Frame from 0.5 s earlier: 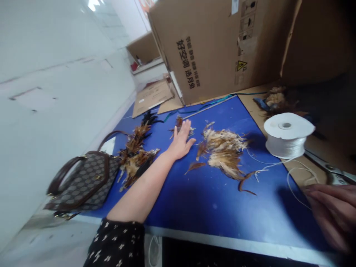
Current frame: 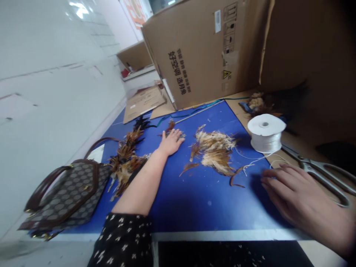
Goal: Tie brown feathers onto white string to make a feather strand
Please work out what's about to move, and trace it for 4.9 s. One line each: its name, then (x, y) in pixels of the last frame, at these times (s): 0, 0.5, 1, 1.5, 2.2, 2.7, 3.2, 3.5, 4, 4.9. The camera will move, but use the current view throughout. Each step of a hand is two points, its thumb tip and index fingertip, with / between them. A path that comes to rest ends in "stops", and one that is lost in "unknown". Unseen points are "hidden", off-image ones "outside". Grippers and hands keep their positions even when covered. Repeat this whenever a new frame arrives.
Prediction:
left hand: (182, 138)/(182, 132) (171, 152)/(168, 144) (162, 154)/(164, 152) (159, 156)/(162, 158) (173, 163)/(176, 166) (173, 165)/(177, 167) (180, 167)/(180, 174) (182, 167)/(181, 175) (184, 167)/(182, 177) (163, 161)/(165, 167)
right hand: (264, 188)/(258, 184) (239, 177)/(237, 178) (222, 179)/(217, 180) (226, 186)/(222, 191) (228, 132)/(225, 126) (252, 135)/(244, 132) (224, 123)/(224, 111) (214, 115)/(215, 110) (199, 133)/(194, 129) (259, 150)/(260, 151)

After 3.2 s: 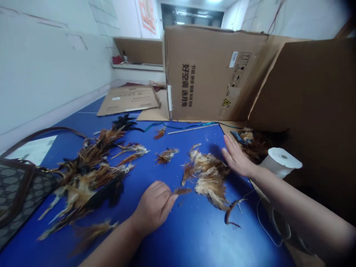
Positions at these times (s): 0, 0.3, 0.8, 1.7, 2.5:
left hand: (173, 195)/(173, 204) (176, 194)/(173, 205) (179, 195)/(173, 207) (150, 181)/(151, 189) (151, 182)/(146, 193)
right hand: (222, 149)/(223, 137) (208, 136)/(210, 131) (198, 154)/(190, 147) (250, 183)/(250, 183) (280, 197)/(281, 196)

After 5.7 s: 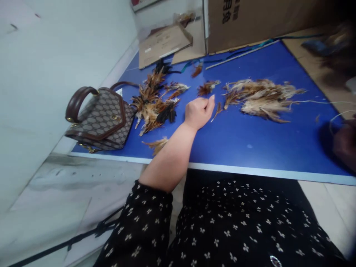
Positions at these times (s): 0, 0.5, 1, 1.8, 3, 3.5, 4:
tan and cream feather bundle: (264, 108) (264, 108) (264, 108) (264, 108) (253, 102) (253, 102) (259, 102)
reddish brown and white feather tuft: (176, 89) (176, 89) (176, 89) (176, 89) (179, 88) (183, 87) (194, 81)
white string: hidden hidden (321, 103) (344, 99) stops
left hand: (214, 97)/(205, 113) (212, 97)/(204, 112) (212, 98)/(203, 114) (216, 100)/(205, 116) (177, 87)/(172, 85) (185, 96)/(187, 84) (199, 79)/(195, 80)

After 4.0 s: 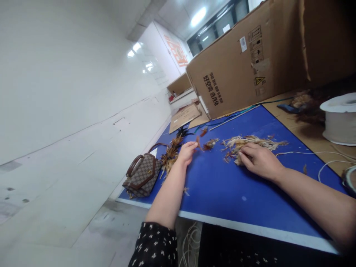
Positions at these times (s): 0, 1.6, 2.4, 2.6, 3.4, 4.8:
tan and cream feather bundle: (241, 156) (244, 158) (248, 157) (243, 155) (238, 150) (247, 148)
reddish brown and white feather tuft: (197, 142) (192, 149) stops
right hand: (239, 153)/(240, 159) (246, 147)/(245, 149) (246, 139)/(245, 139) (243, 145)/(242, 143) (233, 162)/(233, 162) (249, 142)/(249, 139)

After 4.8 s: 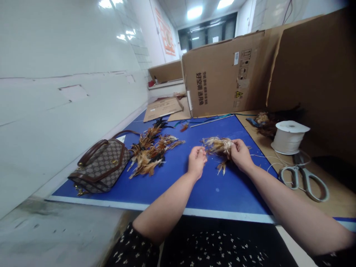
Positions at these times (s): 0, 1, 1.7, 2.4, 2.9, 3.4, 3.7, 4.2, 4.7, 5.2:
small bunch of long brown feathers: (222, 168) (221, 167) (221, 161) (218, 159) (219, 162) (218, 163) (217, 163) (217, 163) (206, 153) (213, 159)
left hand: (206, 147)/(204, 150) (208, 147)/(207, 151) (213, 151)/(212, 153) (214, 151)/(210, 155) (219, 153)/(217, 152) (218, 152)/(217, 152) (215, 151)/(215, 151) (218, 152)/(217, 151) (201, 143)/(200, 144) (218, 157)/(213, 161)
right hand: (226, 143)/(226, 140) (225, 168)/(220, 171) (217, 152)/(217, 155) (215, 153)/(217, 156) (216, 152)/(217, 155) (216, 152)/(216, 155) (215, 153)/(216, 156) (214, 155)/(217, 159) (216, 154)/(217, 157) (217, 155)/(211, 152)

